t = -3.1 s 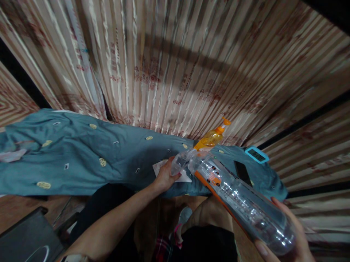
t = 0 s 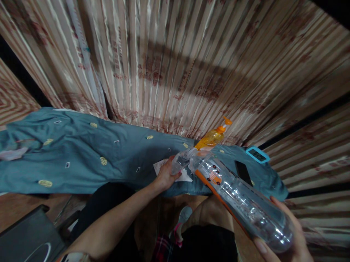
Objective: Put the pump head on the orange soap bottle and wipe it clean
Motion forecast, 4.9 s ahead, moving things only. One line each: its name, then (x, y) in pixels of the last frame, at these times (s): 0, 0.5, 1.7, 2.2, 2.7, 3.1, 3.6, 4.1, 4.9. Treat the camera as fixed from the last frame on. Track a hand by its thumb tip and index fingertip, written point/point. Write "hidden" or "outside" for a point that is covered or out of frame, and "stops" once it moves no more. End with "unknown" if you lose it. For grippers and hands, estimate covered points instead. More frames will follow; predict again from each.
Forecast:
right hand: (250, 229)/(273, 200) (252, 230)/(273, 200) (267, 228)/(262, 207) unknown

